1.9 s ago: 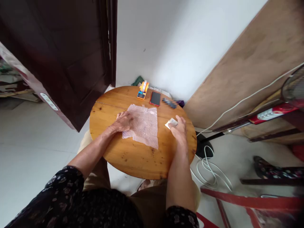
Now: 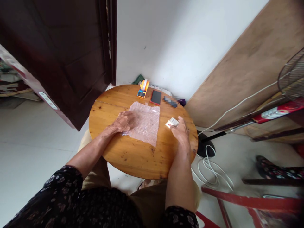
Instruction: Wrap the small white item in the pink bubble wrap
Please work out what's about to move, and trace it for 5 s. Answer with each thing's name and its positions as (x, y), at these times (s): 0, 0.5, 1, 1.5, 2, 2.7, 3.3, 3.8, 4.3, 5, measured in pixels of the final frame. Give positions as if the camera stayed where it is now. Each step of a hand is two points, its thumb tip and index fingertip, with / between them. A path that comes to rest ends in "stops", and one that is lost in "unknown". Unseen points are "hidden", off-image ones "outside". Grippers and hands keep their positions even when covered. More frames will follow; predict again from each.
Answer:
pink bubble wrap sheet: (143, 123) (142, 122) (142, 122) (142, 122) (143, 120) (148, 118) (147, 119) (146, 119) (145, 117) (140, 117)
small white box: (172, 123) (147, 118) (143, 121) (144, 121) (144, 121) hidden hidden hidden hidden hidden
left hand: (132, 124)/(136, 118) (133, 125)/(136, 118) (134, 124)/(136, 117) (134, 123)/(136, 119) (134, 123)/(136, 116) (140, 122)/(140, 122) (143, 120)/(141, 120) (143, 120)/(142, 121) (142, 119)/(141, 120) (130, 121)/(125, 123)
right hand: (171, 125)/(176, 117) (149, 123)/(149, 113) (145, 126)/(145, 116) (145, 125)/(145, 116) (147, 125)/(149, 113) (152, 122)/(151, 115) (152, 122)/(151, 123) (153, 120)/(151, 120) (143, 124)/(142, 123) (144, 124)/(138, 120)

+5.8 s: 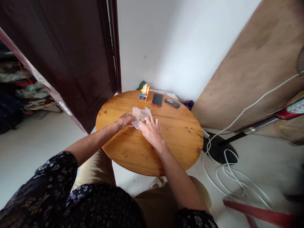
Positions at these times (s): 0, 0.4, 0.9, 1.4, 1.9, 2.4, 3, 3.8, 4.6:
pink bubble wrap sheet: (141, 117) (140, 117) (143, 116) (144, 116) (142, 114) (142, 116) (147, 116) (147, 118) (150, 118)
left hand: (136, 120)/(135, 119) (134, 121)/(134, 120) (138, 120)/(138, 119) (141, 116)/(138, 118) (143, 115)/(142, 117) (142, 121)/(145, 121) (143, 126)/(147, 125) (142, 125)/(145, 121) (142, 123)/(145, 122)
right hand: (142, 124)/(140, 123) (144, 125)/(138, 121) (143, 126)/(139, 125) (141, 126)/(141, 124) (143, 126)/(142, 124) (145, 125)/(144, 122) (150, 126)/(145, 120) (149, 124)/(147, 120) (147, 127)/(146, 119)

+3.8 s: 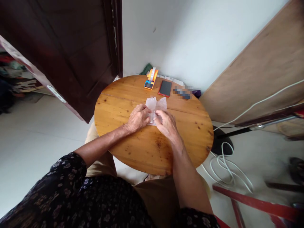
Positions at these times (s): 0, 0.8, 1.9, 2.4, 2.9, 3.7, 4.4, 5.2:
pink bubble wrap sheet: (154, 110) (157, 111) (159, 114) (160, 115) (160, 113) (157, 111) (156, 112) (153, 112)
left hand: (148, 118)/(151, 114) (147, 116)/(151, 115) (151, 117)/(152, 116) (153, 119)/(153, 117) (154, 119)/(154, 117) (155, 120)/(157, 118) (154, 118)/(153, 115) (151, 120)/(154, 119)
right hand: (155, 118)/(153, 113) (153, 121)/(152, 111) (163, 121)/(161, 114) (163, 120)/(172, 116) (158, 117)/(168, 107) (158, 112)/(162, 107) (156, 123)/(155, 108) (156, 124)/(155, 121)

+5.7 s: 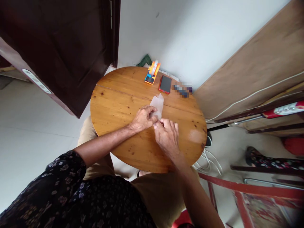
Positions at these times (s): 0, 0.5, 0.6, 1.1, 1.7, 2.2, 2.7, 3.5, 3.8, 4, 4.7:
pink bubble wrap sheet: (157, 109) (157, 111) (157, 110) (159, 108) (159, 112) (154, 123) (155, 121) (153, 120) stops
right hand: (156, 126)/(153, 122) (164, 129)/(159, 123) (167, 120)/(165, 117) (155, 109)/(158, 108) (160, 113)/(159, 111) (155, 127)/(155, 118) (156, 123)/(155, 117) (153, 124)/(153, 116) (154, 122)/(154, 118) (155, 122)/(156, 114) (163, 122)/(164, 111)

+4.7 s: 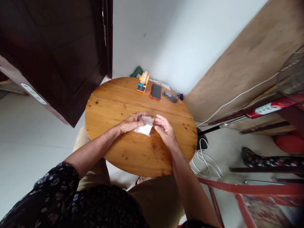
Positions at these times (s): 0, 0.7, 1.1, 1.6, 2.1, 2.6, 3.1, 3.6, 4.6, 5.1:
left hand: (147, 125)/(148, 115) (148, 125)/(148, 114) (147, 124)/(147, 114) (145, 122)/(146, 114) (144, 120)/(145, 114) (144, 120)/(145, 116) (144, 120)/(144, 121) (143, 120)/(143, 121) (144, 120)/(144, 116) (137, 111)/(137, 109)
right hand: (154, 126)/(155, 116) (152, 115)/(150, 117) (152, 114)/(151, 117) (150, 118)/(149, 120) (149, 120)/(146, 121) (150, 120)/(146, 120) (149, 124)/(144, 123) (146, 127)/(143, 128) (148, 125)/(144, 123) (161, 115)/(156, 115)

